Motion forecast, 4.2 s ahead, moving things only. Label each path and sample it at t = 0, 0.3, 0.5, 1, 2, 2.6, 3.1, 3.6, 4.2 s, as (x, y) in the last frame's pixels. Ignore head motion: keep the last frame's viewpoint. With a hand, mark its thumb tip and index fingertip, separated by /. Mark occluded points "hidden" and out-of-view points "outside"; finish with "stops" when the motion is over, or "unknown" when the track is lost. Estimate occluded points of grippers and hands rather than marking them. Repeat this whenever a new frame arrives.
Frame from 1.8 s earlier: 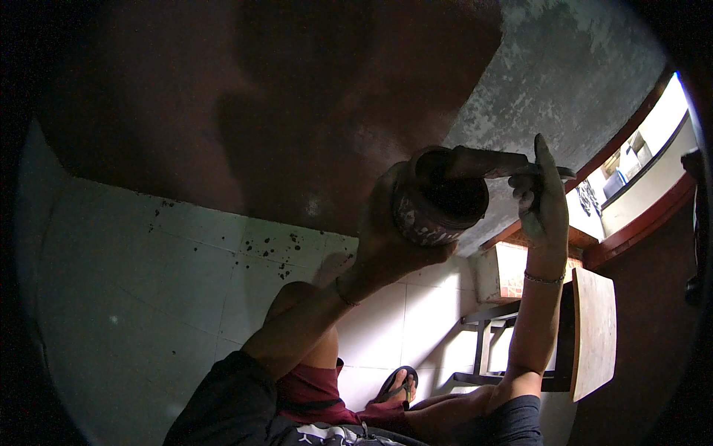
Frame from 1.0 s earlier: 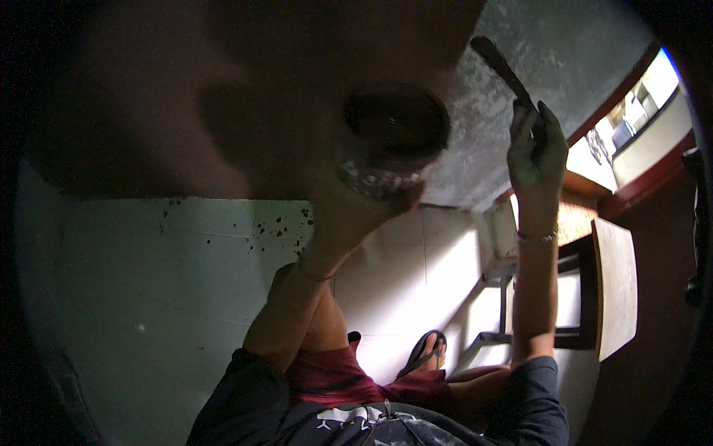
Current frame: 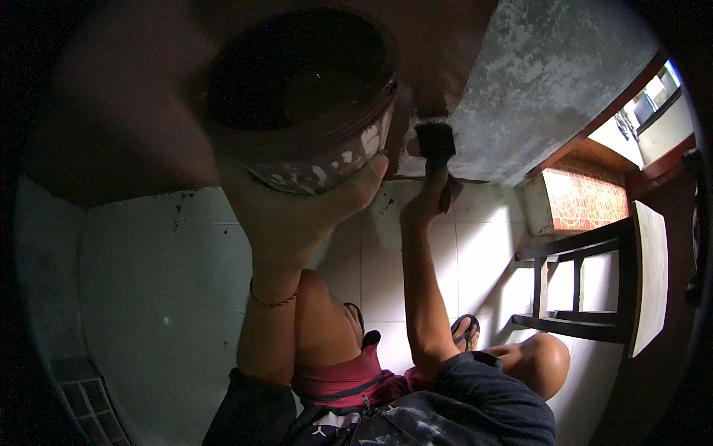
small brown paint tub: (303, 103) (310, 100) (317, 100) (339, 99) (350, 97) (360, 98) (359, 97) (365, 96) (366, 99)
wide flat paintbrush: (438, 158) (425, 177) (434, 162) (454, 132) (425, 199) (425, 186) (430, 173) (430, 189) (425, 194)
left hand: (375, 173)/(284, 99) (389, 176)/(297, 102) (403, 181)/(306, 103) (412, 181)/(326, 116) (420, 175)/(335, 95) (424, 183)/(345, 107) (426, 177)/(332, 103) (430, 181)/(345, 109) (437, 186)/(357, 110)
right hand: (439, 173)/(438, 181) (434, 178)/(433, 182) (432, 175)/(434, 185) (450, 150)/(448, 156) (428, 202)/(429, 205) (422, 186)/(419, 192) (421, 183)/(422, 186) (429, 186)/(426, 190) (424, 194)/(424, 198)

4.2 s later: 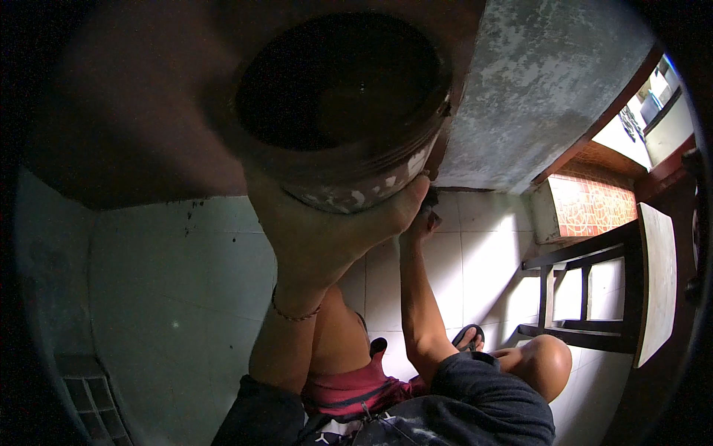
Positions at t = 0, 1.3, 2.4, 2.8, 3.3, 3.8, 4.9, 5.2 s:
small brown paint tub: (343, 111) (353, 112) (344, 109) (341, 109) (321, 108) stops
wide flat paintbrush: (430, 203) (440, 201) (436, 187) (425, 208) (423, 201) hidden hidden hidden
left hand: (416, 193)/(335, 122) (425, 201)/(321, 120) (416, 195)/(314, 122) (415, 194)/(320, 120) (400, 188)/(301, 110) (401, 189)/(333, 129) (402, 195)/(344, 143) (402, 192)/(346, 139)
right hand: (429, 203)/(429, 208) (428, 199)/(428, 201) (438, 189)/(437, 190) (417, 210)/(416, 211) (418, 197)/(412, 189) (419, 200)/(414, 188) (423, 198)/(419, 184) (422, 186)/(417, 172)

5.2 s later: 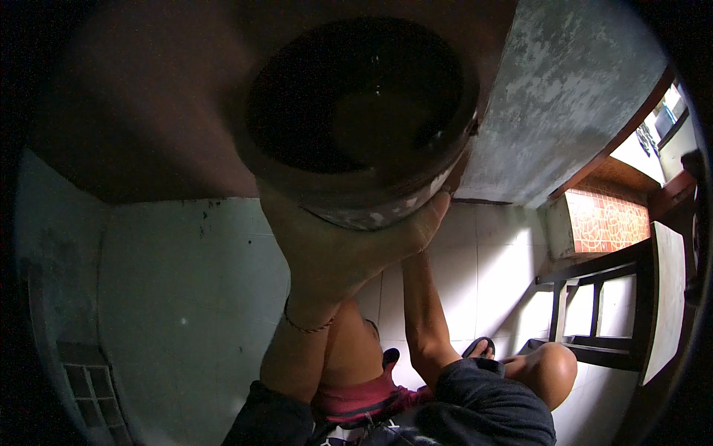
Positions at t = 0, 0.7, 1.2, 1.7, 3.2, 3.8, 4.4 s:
small brown paint tub: (360, 122) (371, 120) (364, 118) (358, 120) (377, 116) (402, 122) (505, 155)
wide flat paintbrush: hidden hidden (459, 177) (443, 209) (449, 216) (621, 85) (627, 92)
left hand: (435, 209)/(381, 152) (430, 196)/(378, 148) (441, 203)/(378, 147) (430, 202)/(346, 127) (445, 199)/(355, 119) (450, 196)/(381, 119) (533, 213)/(483, 121)
right hand: (443, 198)/(437, 183) (449, 196)/(441, 181) (442, 180)/(444, 169) (432, 194)/(435, 187) (450, 220)/(451, 218) (632, 122)/(654, 107) unknown

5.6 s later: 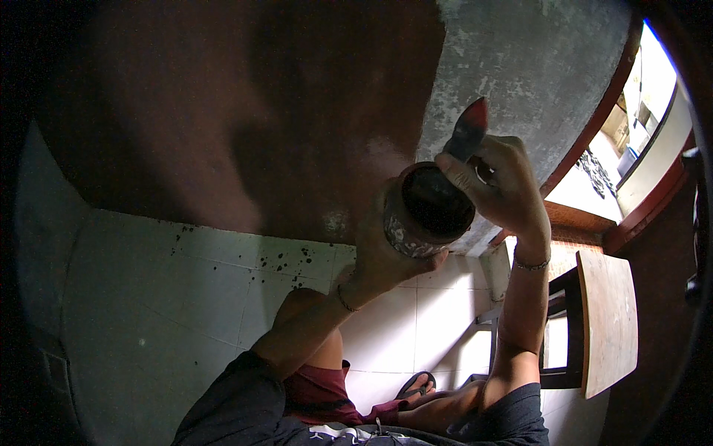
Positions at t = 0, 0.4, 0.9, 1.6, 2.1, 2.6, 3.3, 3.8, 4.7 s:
small brown paint tub: (429, 210) (420, 208) (422, 205) (409, 188) (406, 184) (406, 183) (377, 184) (340, 186) (323, 184)
wide flat paintbrush: (458, 153) (463, 160) (489, 137) (481, 131) (473, 129) (469, 124) (512, 83) (456, 133) (439, 189)
left hand: (447, 253)/(407, 181) (444, 245)/(401, 173) (444, 248)/(394, 173) (432, 231)/(386, 167) (429, 226)/(386, 167) (429, 226)/(383, 166) (399, 226)/(355, 171) (367, 226)/(316, 166) (349, 229)/(298, 168)
right hand: (439, 165)/(454, 163) (458, 142)/(466, 146) (509, 108)/(501, 117) (508, 99)/(506, 112) (508, 99)/(500, 119) (500, 102)/(501, 121) (528, 93)/(532, 90) (465, 166)/(458, 153) (441, 212)/(440, 197)

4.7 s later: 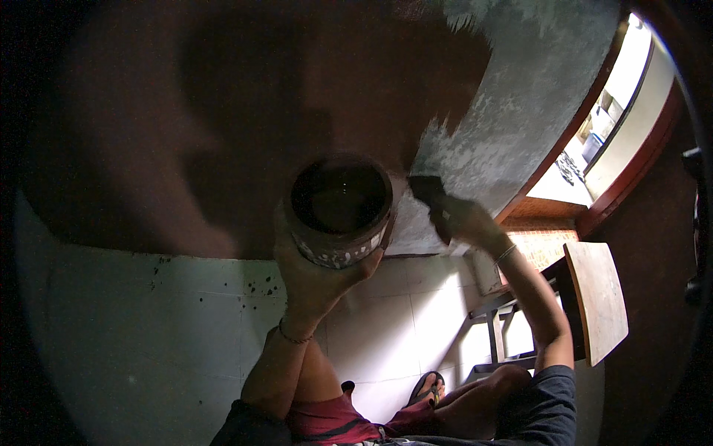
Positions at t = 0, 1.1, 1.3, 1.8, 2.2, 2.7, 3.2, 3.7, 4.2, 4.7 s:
small brown paint tub: (340, 211) (310, 212) (309, 213) (294, 216) (292, 211) (292, 209) (285, 212) (286, 212) (292, 213) (297, 211)
wide flat paintbrush: (433, 200) (437, 176) (413, 227) (443, 173) (414, 208) (402, 249) (420, 199) (431, 194) (399, 255) (404, 245)
left hand: (375, 255)/(308, 194) (353, 262)/(299, 213) (353, 260)/(295, 209) (346, 263)/(292, 218) (345, 256)/(288, 213) (340, 244)/(270, 188) (335, 253)/(283, 213) (339, 259)/(291, 217) (348, 260)/(295, 214) (352, 260)/(302, 212)
right hand: (437, 221)/(435, 206) (470, 160)/(468, 145) (419, 236)/(411, 229) (431, 195)/(434, 181) (421, 230)/(414, 225) (399, 262)/(396, 250) (414, 234)/(415, 229) (427, 219)/(428, 214) (402, 267)/(399, 264) (398, 268)/(398, 260)

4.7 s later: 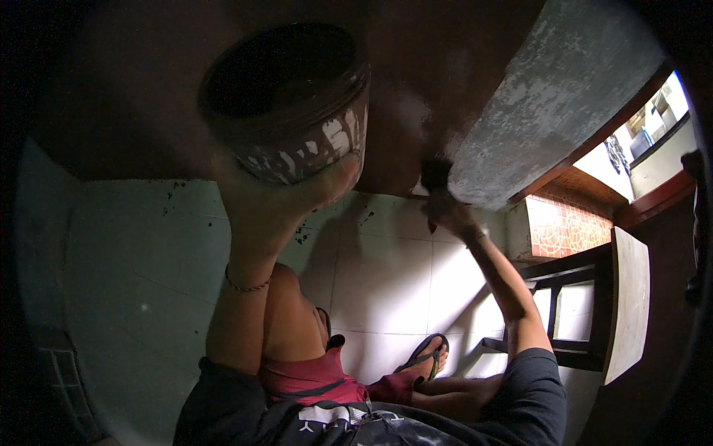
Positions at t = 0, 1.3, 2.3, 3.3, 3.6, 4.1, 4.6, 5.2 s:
small brown paint tub: (289, 104) (435, 178) (483, 210) (477, 208) (474, 208) (465, 191) (465, 197) (474, 201)
wide flat paintbrush: (435, 186) (594, 127) (541, 172) (535, 175) (545, 175) (553, 151) (580, 140) (606, 125)
left hand: (356, 174)/(298, 107) (475, 248)/(428, 157) (497, 250)/(469, 175) (487, 252)/(460, 178) (485, 251)/(462, 178) (479, 232)/(446, 157) (478, 240)/(454, 170) (488, 243)/(460, 170)
right hand: (424, 210)/(425, 202) (617, 134)/(620, 123) (515, 185)/(526, 167) (515, 189)/(524, 174) (545, 165)/(557, 145) (583, 139)/(594, 123) (608, 140)/(620, 121) (636, 119)/(642, 102)

